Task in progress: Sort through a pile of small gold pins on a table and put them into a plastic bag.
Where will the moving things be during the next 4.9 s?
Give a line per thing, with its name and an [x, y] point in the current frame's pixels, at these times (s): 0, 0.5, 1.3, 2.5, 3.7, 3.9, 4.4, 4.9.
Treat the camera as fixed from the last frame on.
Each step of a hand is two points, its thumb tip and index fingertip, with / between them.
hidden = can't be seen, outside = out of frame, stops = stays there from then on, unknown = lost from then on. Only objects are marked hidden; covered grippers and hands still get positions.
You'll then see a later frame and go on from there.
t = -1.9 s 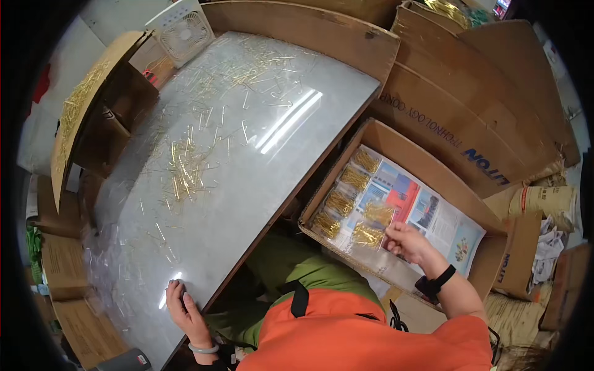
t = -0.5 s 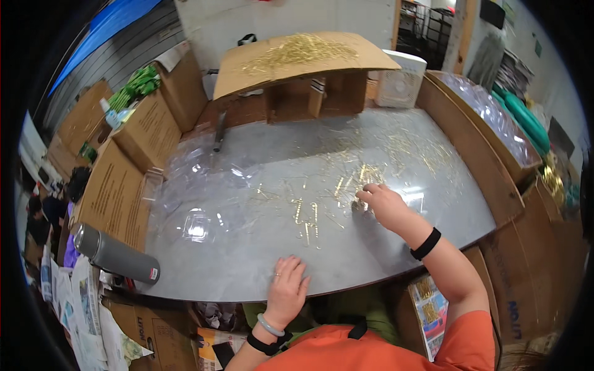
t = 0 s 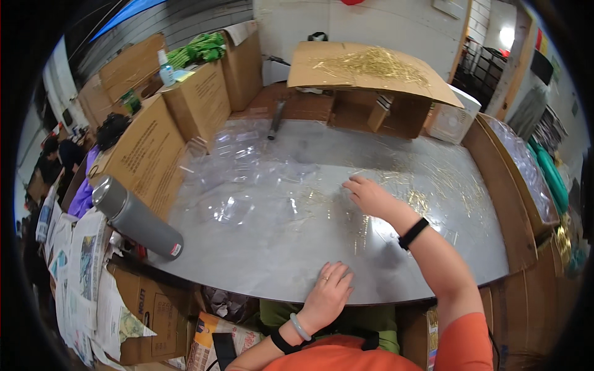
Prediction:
bunch of gold pins: [348, 221] [353, 236] [362, 262] [349, 254] [352, 279] [350, 278] [351, 276] [357, 279]
left hand: [349, 290]/[350, 275] [328, 285]/[310, 257] [349, 294]/[335, 263] [349, 283]/[341, 257] [348, 286]/[348, 256] [349, 291]/[348, 255] [344, 286]/[345, 257] [348, 296]/[353, 255]
right hand: [351, 198]/[344, 185] [328, 258]/[322, 234] [400, 298]/[400, 275] [361, 247]/[366, 239] [349, 295]/[355, 267] [351, 294]/[352, 268] [356, 277]/[357, 261] [364, 288]/[373, 258]

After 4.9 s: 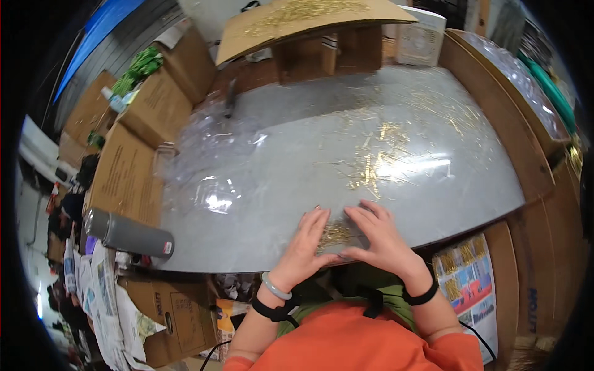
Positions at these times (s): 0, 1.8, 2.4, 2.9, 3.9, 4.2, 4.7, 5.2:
bunch of gold pins: [334, 235] [319, 236] [322, 230] [340, 236] [342, 250] [342, 248] [329, 245] [330, 241]
left hand: [335, 254]/[326, 209] [307, 250]/[298, 238] [317, 238]/[312, 226] [338, 247]/[335, 220] [335, 257]/[340, 241] [336, 256]/[340, 241] [334, 254]/[308, 219] [335, 255]/[314, 209]
right hand: [347, 244]/[348, 209] [328, 249]/[319, 225] [333, 248]/[325, 220] [349, 245]/[344, 218] [359, 225]/[347, 207] [357, 230]/[345, 214] [348, 228]/[341, 207] [341, 237]/[330, 227]

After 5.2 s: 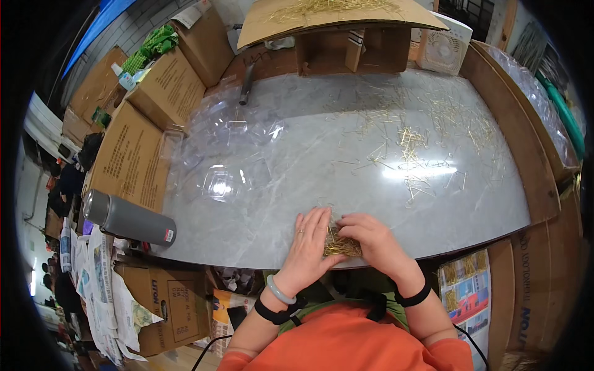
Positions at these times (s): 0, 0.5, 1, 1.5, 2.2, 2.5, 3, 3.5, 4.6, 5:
bunch of gold pins: [341, 244] [337, 238] [341, 237] [350, 237] [348, 235] [349, 237] [330, 236] [332, 237] [340, 236] [343, 236]
left hand: [343, 258]/[327, 210] [345, 256]/[337, 209] [339, 251]/[329, 213] [347, 250]/[347, 213] [348, 251]/[346, 217] [347, 249]/[344, 216] [327, 259]/[323, 210] [328, 250]/[321, 221] [336, 250]/[333, 219] [338, 250]/[341, 222]
right hand: [351, 241]/[343, 229] [351, 250]/[346, 231] [343, 252]/[338, 210] [344, 255]/[360, 210] [370, 238]/[371, 231] [359, 231]/[356, 218] [344, 243]/[340, 222] [344, 247]/[336, 227] [354, 249]/[348, 231] [353, 247]/[350, 226]

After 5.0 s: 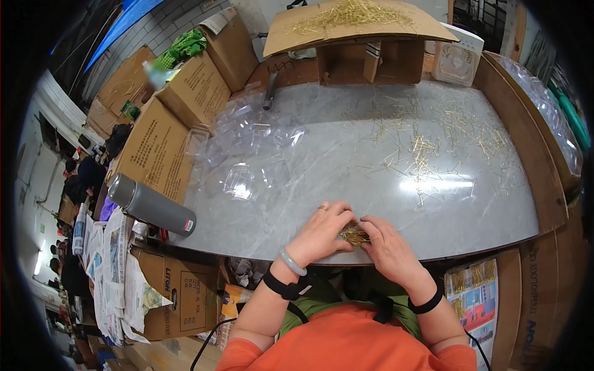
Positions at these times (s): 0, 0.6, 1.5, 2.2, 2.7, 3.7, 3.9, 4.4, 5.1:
bunch of gold pins: [355, 235] [355, 234] [376, 237] [366, 241] [358, 232] [348, 253] [341, 274] [346, 251] [360, 244]
clear plastic case: hidden hidden hidden hidden hidden [352, 284] [342, 284] [347, 248] [361, 245]
left hand: [349, 249]/[354, 222] [357, 257]/[352, 224] [361, 248]/[367, 219] [361, 245]/[365, 213] [270, 178]/[282, 190] [331, 272]/[335, 281] [327, 270]/[333, 274] [335, 238]/[335, 246] [356, 250]/[350, 231]
right hand: [363, 246]/[362, 225] [363, 241]/[367, 221] [382, 244]/[389, 216] [372, 244]/[368, 224] [375, 237]/[370, 223] [366, 257]/[357, 243] [358, 279]/[348, 264] [356, 253]/[351, 243] [364, 252]/[359, 221]

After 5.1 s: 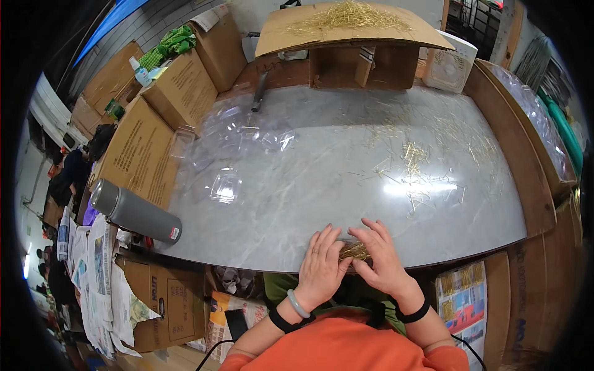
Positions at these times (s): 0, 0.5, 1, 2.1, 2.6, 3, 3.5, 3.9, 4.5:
left hand: [349, 258]/[343, 239] [350, 258]/[340, 230] [349, 257]/[335, 227] [360, 270]/[347, 236] [360, 273]/[346, 236] [361, 279]/[347, 238] [354, 273]/[349, 237] stops
right hand: [358, 259]/[353, 229] [360, 248]/[360, 229] [348, 235]/[350, 232] [371, 263]/[375, 243] [367, 247]/[370, 242] [368, 254]/[374, 249] [363, 261]/[368, 251] [369, 256]/[375, 243] [369, 262]/[375, 255]

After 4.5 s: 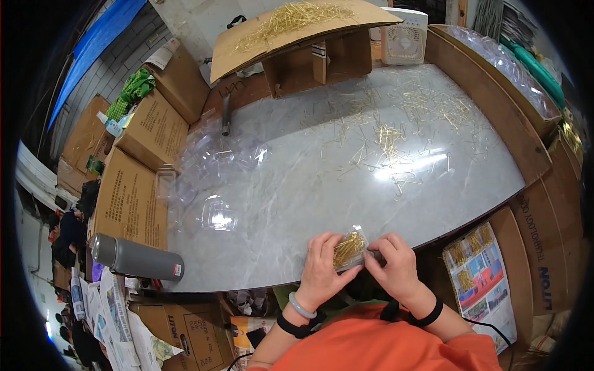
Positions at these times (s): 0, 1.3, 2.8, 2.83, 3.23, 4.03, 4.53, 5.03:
left hand: [357, 266]/[340, 235] [355, 266]/[342, 241] [319, 259]/[302, 212] [313, 251]/[297, 212] [345, 254]/[330, 224] [359, 263]/[344, 236] stops
right hand: [367, 254]/[371, 246] [353, 258]/[356, 241] [340, 267]/[343, 236] [343, 265]/[346, 235] [352, 254]/[354, 219] [373, 247]/[374, 239] [371, 239]/[368, 232] [365, 247]/[362, 228]

